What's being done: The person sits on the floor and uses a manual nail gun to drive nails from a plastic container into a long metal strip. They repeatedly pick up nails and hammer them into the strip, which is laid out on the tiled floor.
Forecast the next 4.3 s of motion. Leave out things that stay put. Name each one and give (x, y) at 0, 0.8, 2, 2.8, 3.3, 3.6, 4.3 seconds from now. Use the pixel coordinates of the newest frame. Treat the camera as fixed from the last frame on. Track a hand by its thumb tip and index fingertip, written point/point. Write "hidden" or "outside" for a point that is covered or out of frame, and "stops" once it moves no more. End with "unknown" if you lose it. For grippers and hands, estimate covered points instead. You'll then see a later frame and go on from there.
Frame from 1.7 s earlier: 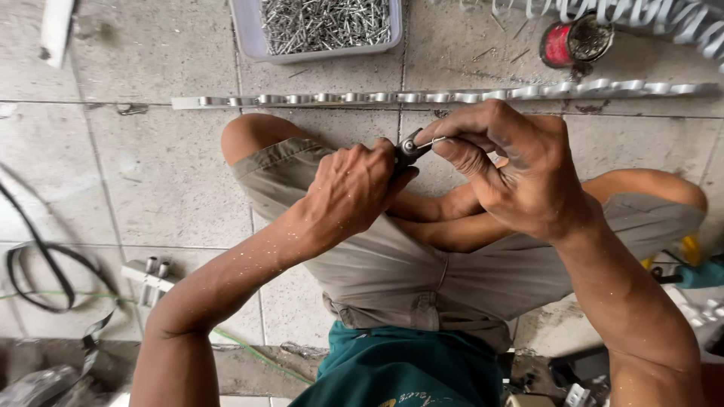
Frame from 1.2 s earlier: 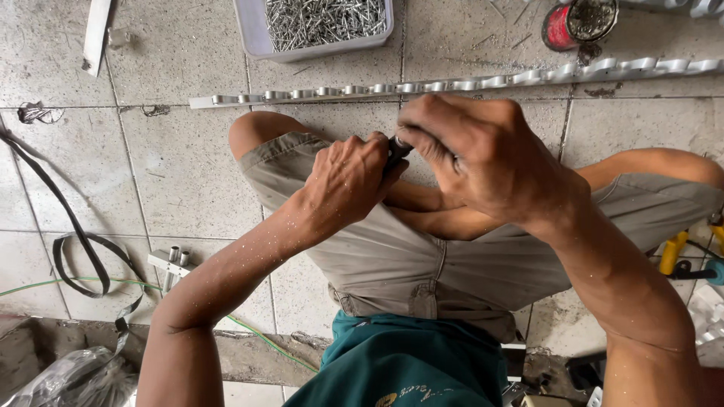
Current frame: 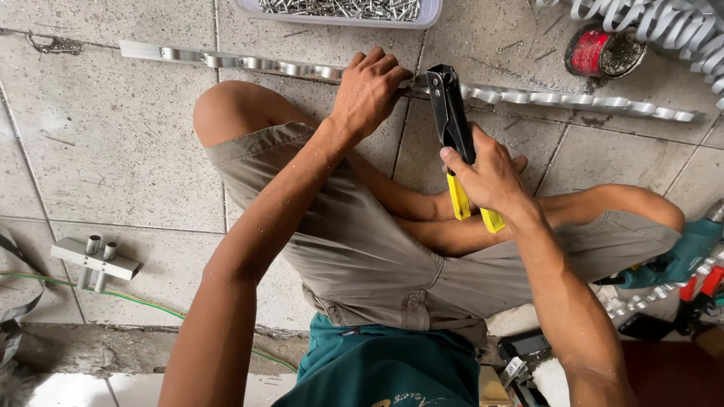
black rivet gun with yellow handles: (457, 138) (419, 140) (414, 134) (414, 132) (345, 135) (340, 158) (406, 167)
left hand: (412, 87)/(409, 76) (388, 68)/(421, 98) (385, 72)/(414, 101) (366, 68)/(415, 90) (353, 138)/(345, 107) (332, 152)/(319, 88) (432, 192)/(409, 170)
right hand: (447, 150)/(453, 147) (405, 173)/(438, 141) (419, 179)/(425, 169) (420, 166)/(431, 172) (370, 196)/(402, 217) outside outside

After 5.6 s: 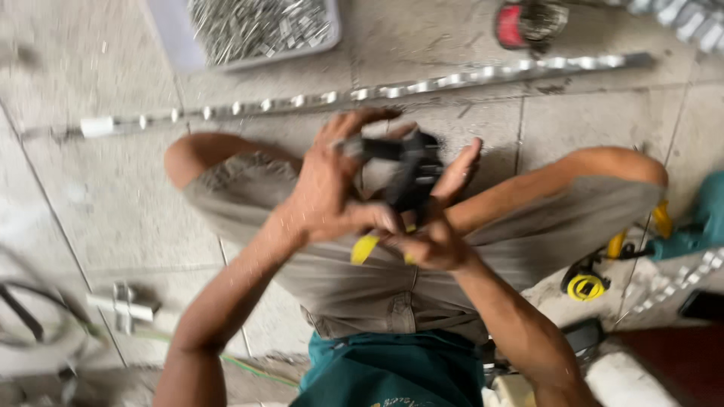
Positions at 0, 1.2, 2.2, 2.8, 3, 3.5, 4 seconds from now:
black rivet gun with yellow handles: (409, 190) (343, 136) (360, 132) (359, 137) (366, 142) (367, 140) (234, 131)
left hand: (393, 206)/(406, 132) (313, 112)/(320, 110) (307, 93)/(348, 107) (309, 92)/(347, 109) (309, 95)/(346, 108) (296, 95)/(354, 96) (246, 129)/(247, 127)
right hand: (385, 229)/(378, 208) (349, 156)/(350, 86) (379, 169)/(389, 165) (373, 169)/(392, 169) (381, 179)/(402, 176) (383, 170)/(395, 171) (264, 172)/(302, 185)

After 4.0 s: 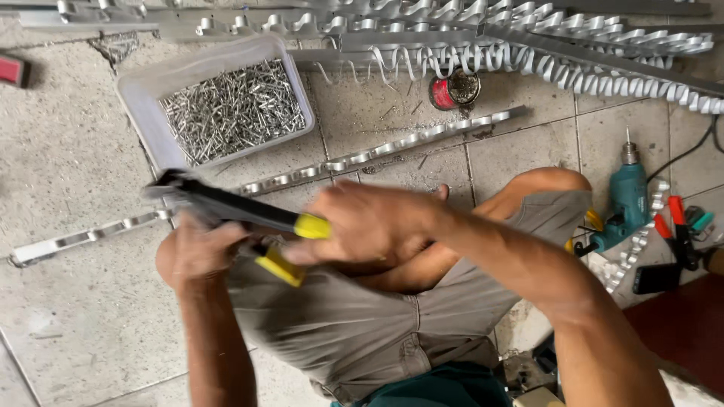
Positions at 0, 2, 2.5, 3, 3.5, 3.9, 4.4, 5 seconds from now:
black rivet gun with yellow handles: (243, 217) hidden (410, 218) (407, 192) (388, 180) (381, 183) (376, 181) (342, 198)
long metal strip with wavy loops: (283, 180) (283, 180) (283, 180) (300, 172) (313, 168) (309, 171) (303, 172) (277, 183)
small silver rivet: hidden hidden (346, 188) (340, 161) (337, 146) hidden hidden hidden
right hand: (290, 248)/(317, 252) (355, 246)/(348, 230) (417, 266)/(400, 262) (394, 199)/(401, 185) (374, 198)/(388, 186) (375, 194)/(389, 186) (370, 193)/(384, 184) (350, 237)/(365, 187)

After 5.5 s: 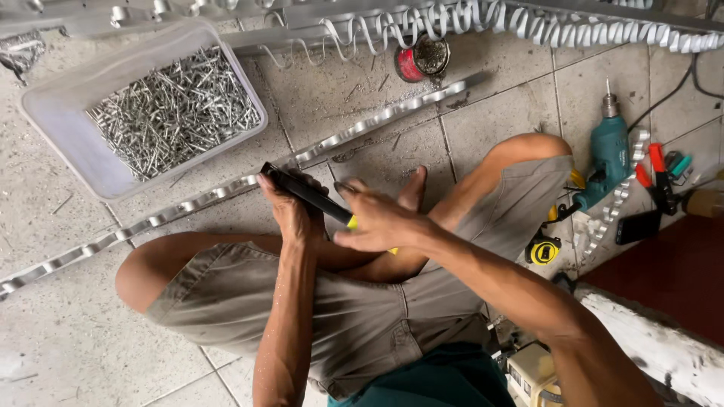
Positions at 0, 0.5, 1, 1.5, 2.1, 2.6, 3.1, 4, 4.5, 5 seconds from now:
black rivet gun with yellow handles: (319, 201) (314, 202) (316, 206) (312, 200) (170, 260) (258, 290) (282, 236) (329, 236) (316, 257) (373, 269)
small silver rivet: hidden hidden hidden hidden hidden hidden (297, 130) hidden hidden (278, 267)
left hand: (252, 175)/(293, 176) (253, 177)/(297, 178) (244, 178)/(289, 176) (241, 180)/(297, 168) (155, 254)/(170, 250) (240, 286)/(243, 277) (316, 251)/(285, 219) (347, 235)/(323, 250) (332, 253)/(312, 263) (399, 288)/(372, 232)
right hand: (329, 237)/(360, 232) (321, 243)/(352, 222) (345, 236)/(366, 234) (337, 219)/(347, 217) (195, 265)/(251, 258) (183, 97)/(171, 104) (305, 146)/(295, 136) (389, 221)/(377, 215) (360, 272)/(352, 233) (399, 309)/(369, 309)

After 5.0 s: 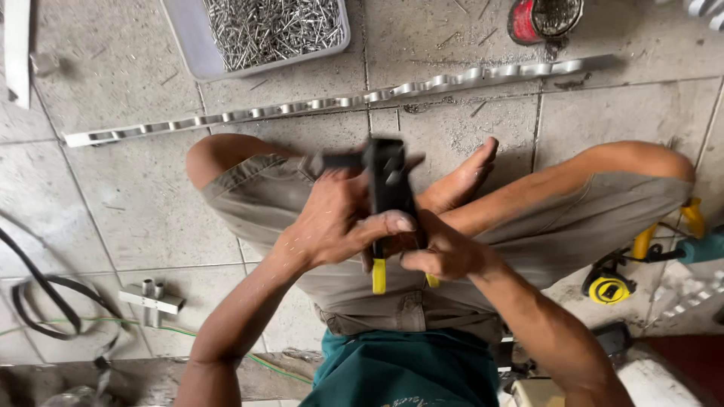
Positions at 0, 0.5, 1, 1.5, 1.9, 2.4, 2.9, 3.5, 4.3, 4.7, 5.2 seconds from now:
black rivet gun with yellow handles: (391, 203) (402, 135) (401, 136) (378, 129) (373, 133) (372, 141) (367, 138) (381, 137) (306, 210) (312, 207) (399, 168)
long metal strip with wavy loops: (345, 102) (323, 104) (311, 109) (321, 102) stops
left hand: (405, 224)/(404, 167) (361, 100)/(355, 94) (354, 99)/(350, 96) (331, 110)/(346, 110) (334, 92)/(375, 106) (323, 98)/(361, 117) (320, 95)/(358, 114) (314, 94)/(377, 97) (286, 202)/(284, 161) (317, 219)/(295, 210) (395, 183)/(380, 173)
right hand: (404, 256)/(375, 243) (400, 167)/(414, 166) (407, 161)/(415, 158) (389, 158)/(399, 147) (370, 171)/(396, 172) (382, 182)/(411, 166) (387, 175)/(402, 176) (394, 167)/(407, 172) (313, 10)/(313, 23) unknown

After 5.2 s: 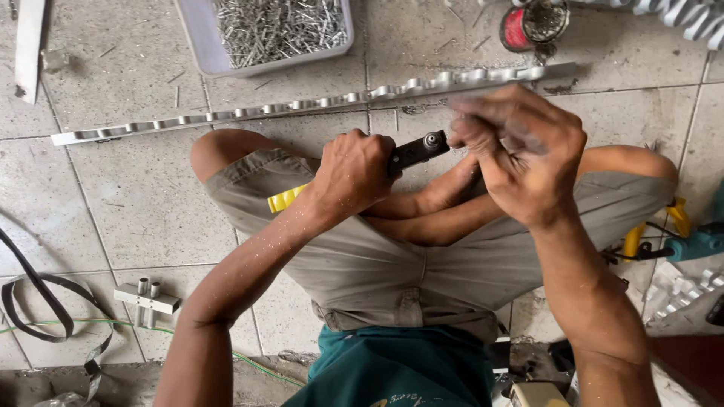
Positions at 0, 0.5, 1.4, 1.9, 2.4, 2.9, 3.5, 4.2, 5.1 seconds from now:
black rivet gun with yellow handles: (396, 158) (403, 162) (473, 108) (401, 120) (377, 119) (383, 129) (382, 126) (379, 124) (384, 148)
long metal strip with wavy loops: (322, 102) (322, 102) (302, 109) (281, 115) stops
small silver rivet: (452, 122) (453, 142) (415, 43) hidden hidden hidden hidden hidden hidden
left hand: (393, 172)/(378, 163) (401, 174)/(386, 164) (393, 94)/(392, 78) (361, 96)/(356, 87) (347, 104)/(340, 66) (335, 80)/(377, 102) (339, 81)/(378, 99) (337, 84)/(380, 100) (327, 105)/(395, 98)
right hand: (460, 119)/(457, 105) (452, 134)/(459, 118) (448, 142)/(453, 128) (396, 134)/(411, 125) (370, 134)/(392, 94) (394, 172)/(402, 162) (396, 166)/(409, 165) (404, 166)/(409, 166) (386, 180)/(400, 195)

